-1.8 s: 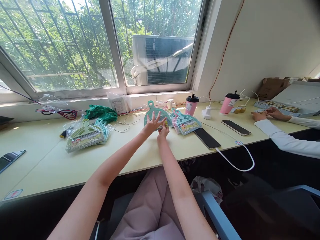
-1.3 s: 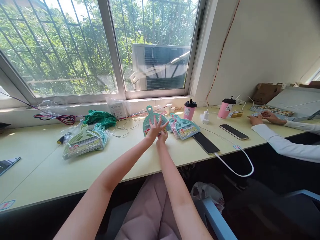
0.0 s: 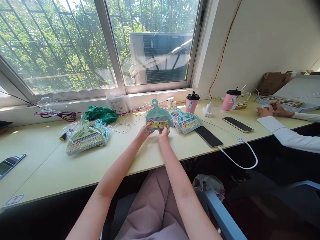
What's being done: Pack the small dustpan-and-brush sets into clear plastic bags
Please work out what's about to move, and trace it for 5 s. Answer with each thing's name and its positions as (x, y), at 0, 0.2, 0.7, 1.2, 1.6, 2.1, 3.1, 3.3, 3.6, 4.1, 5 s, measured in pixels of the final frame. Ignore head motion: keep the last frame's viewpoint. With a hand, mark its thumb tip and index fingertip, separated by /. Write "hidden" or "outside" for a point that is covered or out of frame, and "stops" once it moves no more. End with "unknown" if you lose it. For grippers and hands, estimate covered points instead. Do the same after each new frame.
mint green dustpan-and-brush set in clear bag: (159, 117) (161, 119) (161, 118) (147, 120) (151, 118) (153, 120) (150, 120) (150, 119) (151, 120) (151, 120) (153, 119)
left hand: (153, 124)/(150, 121) (156, 128)/(155, 128) (160, 139)/(161, 136) (135, 117)/(145, 117) (145, 122)/(147, 123) (150, 127)/(149, 126) (149, 127)/(148, 126) (149, 128)/(148, 127) (150, 128)/(147, 126) (150, 128)/(147, 127) (149, 125)/(149, 124)
right hand: (165, 123)/(165, 122) (166, 125)/(166, 123) (167, 125)/(167, 124) (155, 122)/(156, 121) (158, 122)/(158, 120) (163, 122)/(160, 123) (152, 128)/(157, 123) (153, 128)/(157, 123) (153, 129)/(157, 123) (154, 128)/(157, 123) (157, 125)/(160, 121)

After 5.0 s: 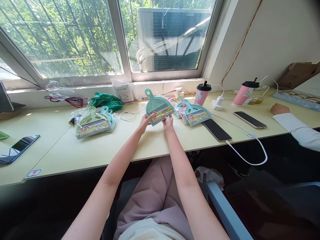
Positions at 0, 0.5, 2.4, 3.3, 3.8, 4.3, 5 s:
mint green dustpan-and-brush set in clear bag: (159, 108) (160, 107) (140, 111) (149, 112) (147, 110) (153, 111) (156, 112)
left hand: (156, 114)/(154, 113) (157, 114)/(156, 116) (135, 116)/(135, 115) (146, 121)/(146, 118) (144, 117)/(144, 114) (150, 121)/(150, 116) unknown
right hand: (163, 114)/(166, 111) (163, 114)/(166, 111) (154, 114)/(153, 115) (164, 110)/(163, 112) (162, 109)/(160, 110) (168, 108)/(166, 109) (168, 114)/(166, 113)

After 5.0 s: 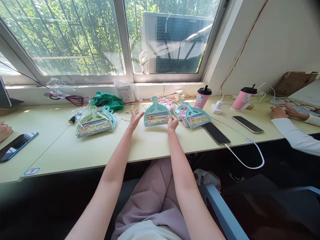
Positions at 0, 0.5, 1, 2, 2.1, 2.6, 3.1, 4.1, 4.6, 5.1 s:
mint green dustpan-and-brush set in clear bag: (157, 114) (154, 113) (155, 113) (153, 112) (153, 111) (155, 115) (155, 114) (153, 116) (122, 119) (93, 123)
right hand: (169, 116)/(167, 116) (167, 115)/(166, 114) (167, 115)/(166, 114) (163, 115)/(163, 115) (163, 116)/(163, 115) (166, 118)/(164, 118) (166, 117)/(164, 116) (163, 115)/(163, 118) (152, 119)/(151, 120) (152, 123)/(151, 123)

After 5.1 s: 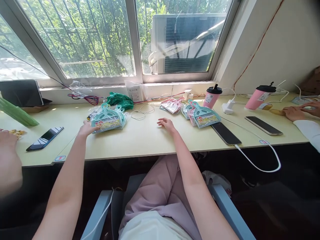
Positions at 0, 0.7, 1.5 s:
mint green dustpan-and-brush set in clear bag: (106, 119) (115, 113) (113, 122)
pink dustpan-and-brush set: (171, 105) (170, 103) (163, 120)
clear plastic bag: (171, 105) (170, 103) (163, 120)
left hand: (100, 126)/(89, 121) (121, 109)/(111, 105) (159, 119)/(153, 121)
right hand: (160, 121)/(158, 121) (165, 117)/(163, 112) (168, 128)/(166, 124)

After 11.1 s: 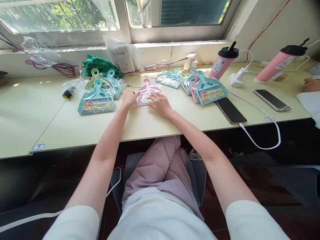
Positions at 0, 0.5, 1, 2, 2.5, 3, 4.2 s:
pink dustpan-and-brush set: (149, 94) (150, 94) (152, 84) (156, 87) (151, 91) (172, 73) (158, 95)
clear plastic bag: (148, 95) (149, 95) (151, 86) (154, 87) (143, 87) (132, 87) (130, 88)
colorful paper label card: (149, 99) (151, 99) (153, 92) (158, 94) (155, 97) (172, 84) (192, 110)
right hand: (149, 104)/(147, 100) (148, 107)/(146, 111) (148, 101)/(150, 105) (157, 92)/(163, 93) (155, 95)/(161, 95) (171, 86)/(175, 87) (165, 89)/(164, 92)

